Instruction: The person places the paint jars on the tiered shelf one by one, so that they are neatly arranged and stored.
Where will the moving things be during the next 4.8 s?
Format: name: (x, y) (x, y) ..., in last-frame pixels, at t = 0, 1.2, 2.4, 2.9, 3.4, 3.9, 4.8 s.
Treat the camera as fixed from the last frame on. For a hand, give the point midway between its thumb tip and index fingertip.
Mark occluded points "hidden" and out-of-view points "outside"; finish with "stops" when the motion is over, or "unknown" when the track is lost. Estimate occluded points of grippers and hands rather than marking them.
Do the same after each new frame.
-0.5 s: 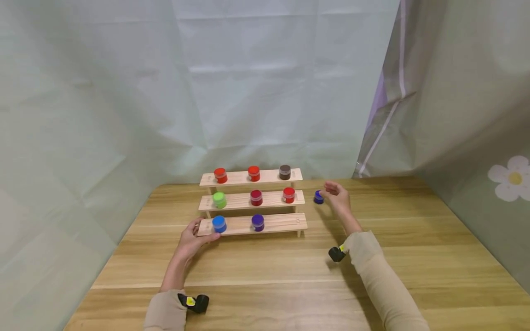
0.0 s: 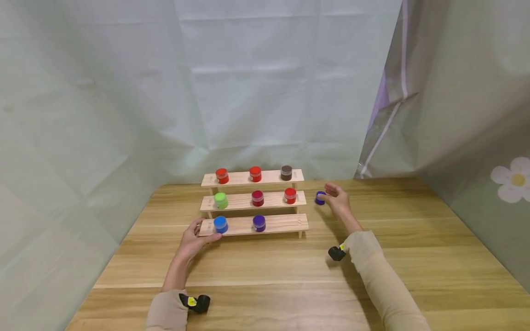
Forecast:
right hand: (315, 189) (313, 195) (314, 197) (313, 196) (309, 193) (309, 196) (302, 202)

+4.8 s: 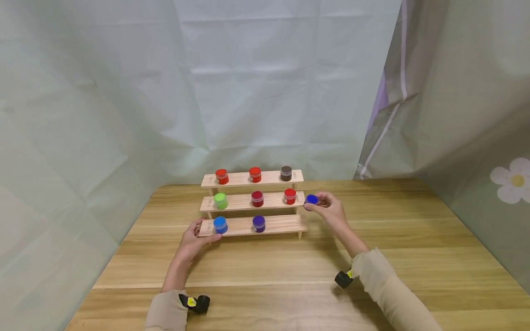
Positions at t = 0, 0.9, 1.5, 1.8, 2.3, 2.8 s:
dark blue paint jar: (311, 201) (297, 213) (292, 219) stops
right hand: (302, 202) (287, 213) (281, 220) stops

